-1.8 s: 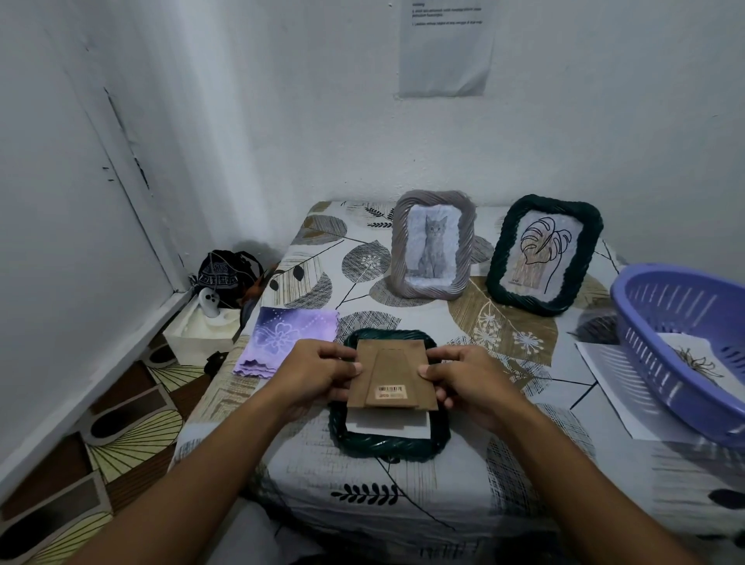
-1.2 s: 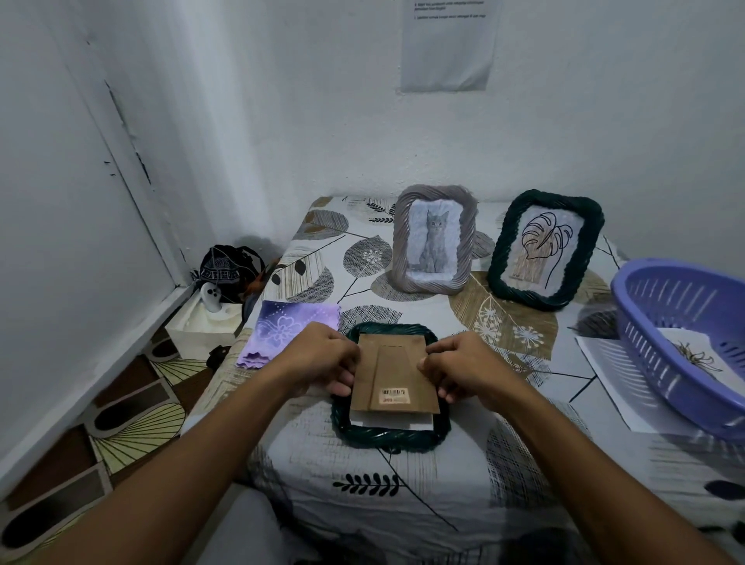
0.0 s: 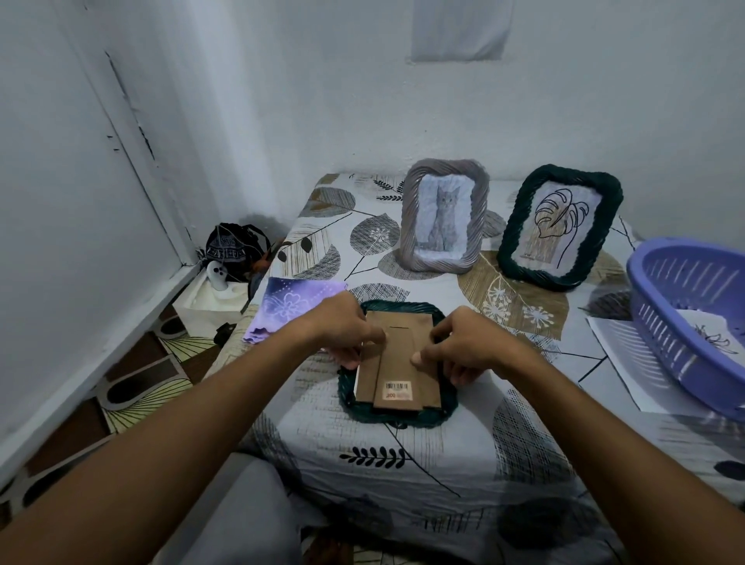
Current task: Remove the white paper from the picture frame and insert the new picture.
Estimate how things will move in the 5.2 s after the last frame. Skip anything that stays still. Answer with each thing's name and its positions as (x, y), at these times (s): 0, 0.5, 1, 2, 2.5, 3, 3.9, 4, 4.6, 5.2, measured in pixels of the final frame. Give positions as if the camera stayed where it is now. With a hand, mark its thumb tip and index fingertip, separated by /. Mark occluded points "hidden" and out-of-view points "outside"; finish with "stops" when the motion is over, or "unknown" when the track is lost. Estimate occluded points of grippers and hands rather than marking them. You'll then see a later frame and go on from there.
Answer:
brown cardboard frame backing: (398, 359) (398, 358) (397, 359) (434, 366) stops
green picture frame with flower sketch: (398, 363) (398, 363) (397, 363) (436, 370) stops
left hand: (382, 337)/(363, 345) (371, 383)/(369, 346) (365, 350)/(356, 332) (384, 364)/(381, 343) (390, 377)/(386, 340) (389, 314)/(393, 301) (394, 318)/(398, 310) (396, 317)/(398, 310) (394, 314)/(398, 311) (397, 333)/(402, 322)
right hand: (413, 360)/(430, 359) (424, 384)/(423, 341) (436, 354)/(437, 327) (476, 367)/(475, 335) (472, 375)/(471, 341) (479, 323)/(474, 304) (467, 321)/(460, 312) (468, 322)/(461, 314) (462, 318)/(463, 316) (474, 331)/(471, 318)

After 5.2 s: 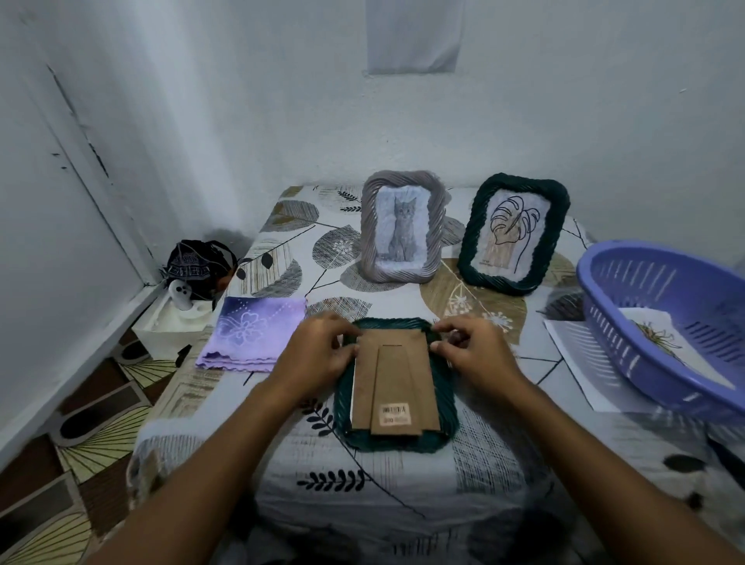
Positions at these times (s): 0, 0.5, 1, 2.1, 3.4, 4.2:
brown cardboard frame backing: (393, 380) (393, 380) (393, 380) (393, 380) (393, 380) (395, 348)
green picture frame with flower sketch: (395, 383) (397, 394) (395, 393) (396, 393) (396, 396) (397, 357)
left hand: (357, 348)/(361, 336) (366, 443)/(348, 420) (369, 448)/(347, 416) (370, 447)/(354, 415) (378, 457)/(352, 410) (367, 334)/(356, 336)
right hand: (433, 341)/(429, 328) (432, 443)/(443, 417) (430, 440)/(445, 410) (429, 442)/(435, 409) (431, 442)/(437, 409) (452, 347)/(449, 319)

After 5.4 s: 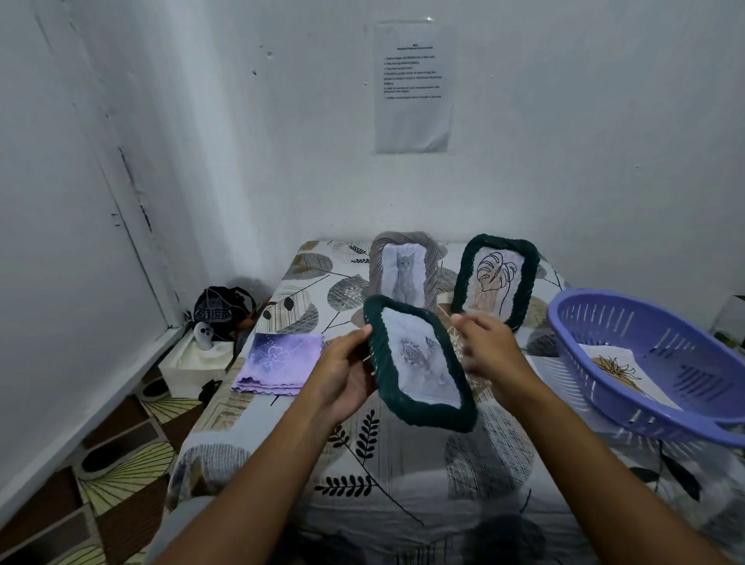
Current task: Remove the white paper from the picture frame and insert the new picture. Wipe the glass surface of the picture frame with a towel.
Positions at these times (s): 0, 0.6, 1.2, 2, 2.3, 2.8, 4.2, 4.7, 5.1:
green picture frame with flower sketch: (419, 362) (416, 378) (413, 389) (404, 392) (404, 392) (404, 392) (414, 392) stops
purple towel: (281, 362) (281, 362) (281, 362) (284, 364) (281, 364) (319, 338) (428, 366) (431, 363) (422, 364)
left hand: (376, 330)/(391, 333) (369, 351)/(373, 366) (377, 342)/(372, 379) (279, 402)/(249, 345) (273, 411)/(231, 356) (276, 413)/(234, 361) (394, 435)/(374, 362) stops
right hand: (452, 314)/(446, 320) (458, 343)/(448, 356) (445, 343)/(445, 365) (304, 340)/(327, 328) (290, 347)/(320, 353) (332, 306)/(330, 315) (402, 390)/(405, 350) (427, 380)/(409, 364) (406, 379)/(386, 370)

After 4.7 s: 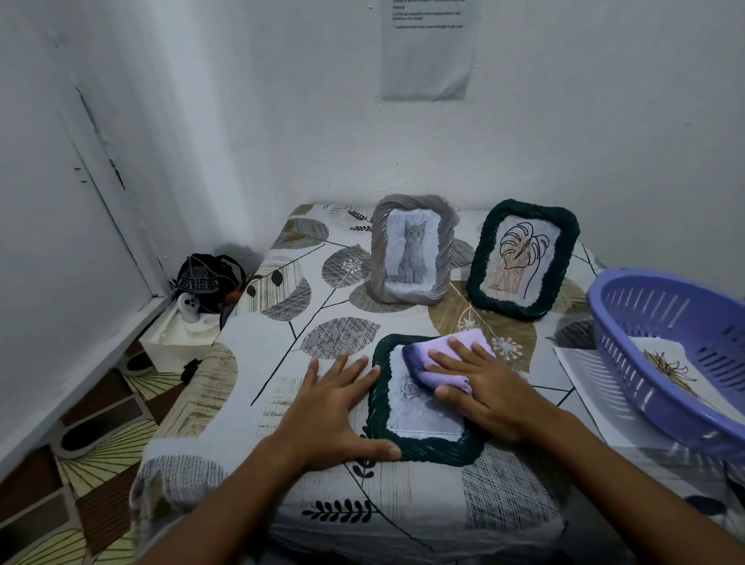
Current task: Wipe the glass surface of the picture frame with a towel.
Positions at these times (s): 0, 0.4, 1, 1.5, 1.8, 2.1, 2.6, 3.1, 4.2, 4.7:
purple towel: (448, 361) (436, 362) (449, 351) (438, 353) (438, 398) (459, 387) (433, 377) (465, 377) (436, 405) (441, 381)
right hand: (443, 384)/(419, 357) (418, 383)/(391, 364) (425, 364)/(417, 333) (388, 363)/(392, 337) (406, 429)/(383, 398) (440, 400)/(412, 380) (403, 397)/(382, 372) (434, 356)/(434, 360) (405, 418)/(378, 395) (407, 372)/(395, 359)

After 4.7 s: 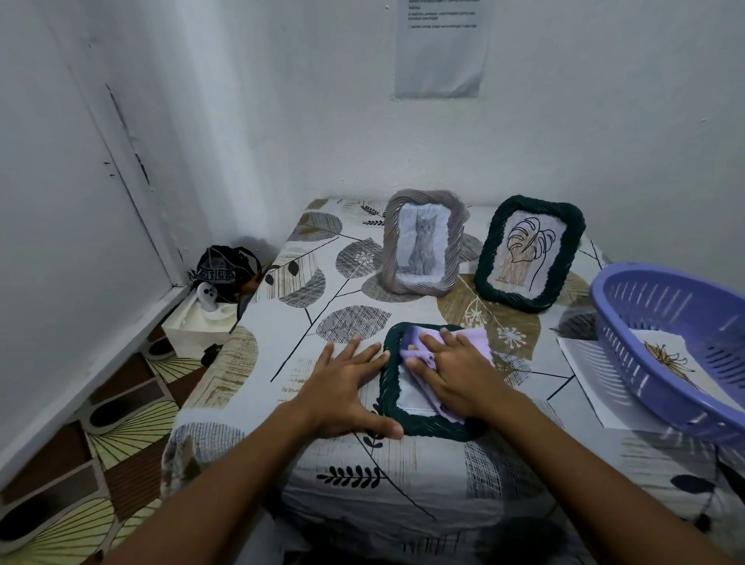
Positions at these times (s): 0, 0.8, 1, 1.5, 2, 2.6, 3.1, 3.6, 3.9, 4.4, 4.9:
purple towel: (447, 361) (440, 368) (444, 400) (445, 402) (451, 408) (463, 409) (460, 411) (465, 407) (452, 391) (463, 404) (458, 398)
right hand: (415, 353)/(405, 344) (399, 375)/(392, 351) (412, 413)/(391, 390) (404, 408)/(387, 403) (417, 418)/(406, 403) (432, 409)/(416, 392) (443, 411)/(416, 385) (452, 406)/(428, 386) (434, 398)/(415, 373) (447, 409)/(427, 378) (429, 405)/(409, 382)

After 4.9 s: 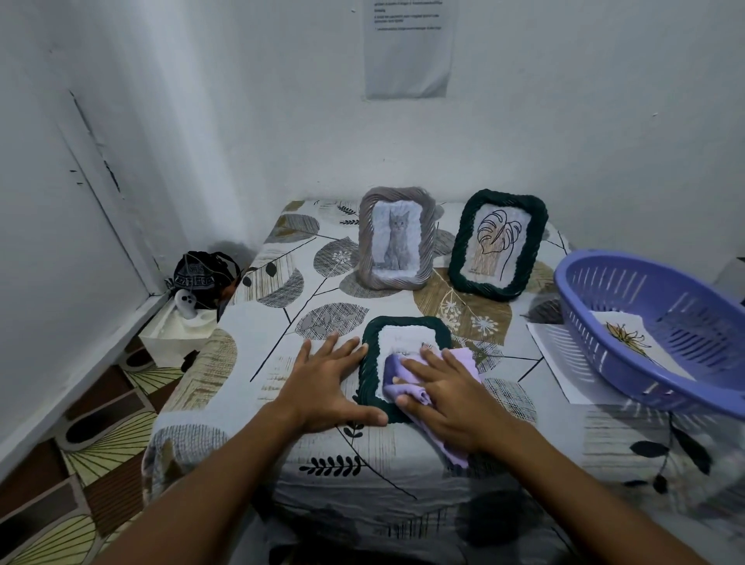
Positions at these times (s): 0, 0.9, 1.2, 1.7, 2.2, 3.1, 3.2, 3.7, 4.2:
purple towel: (432, 383) (443, 395) (456, 398) (452, 346) (456, 374) (440, 375) (439, 368) (440, 342) (436, 344)
right hand: (403, 391)/(386, 373) (416, 404)/(409, 400) (437, 398)/(439, 401) (420, 340)/(424, 330) (428, 375)/(422, 350) (432, 333)/(412, 338) (428, 350)/(424, 339) (432, 361)/(424, 327) (430, 369)/(419, 335)

